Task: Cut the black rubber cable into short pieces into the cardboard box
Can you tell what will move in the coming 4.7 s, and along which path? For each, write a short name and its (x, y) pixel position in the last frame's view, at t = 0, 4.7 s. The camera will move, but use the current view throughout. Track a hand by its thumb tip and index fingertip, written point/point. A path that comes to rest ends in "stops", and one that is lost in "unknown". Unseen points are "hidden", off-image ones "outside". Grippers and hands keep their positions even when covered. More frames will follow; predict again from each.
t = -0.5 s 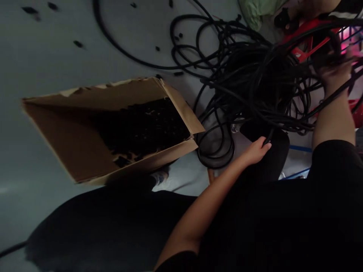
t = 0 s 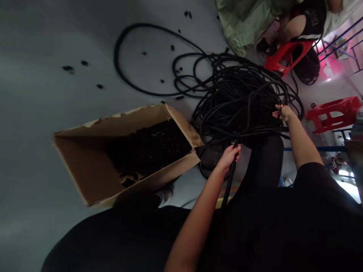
long black rubber cable: (238, 102) (247, 119)
small hand cutters: (281, 111) (236, 139)
left hand: (244, 147)/(240, 147) (234, 158)/(228, 164)
right hand: (276, 106)/(275, 106) (231, 141)/(235, 137)

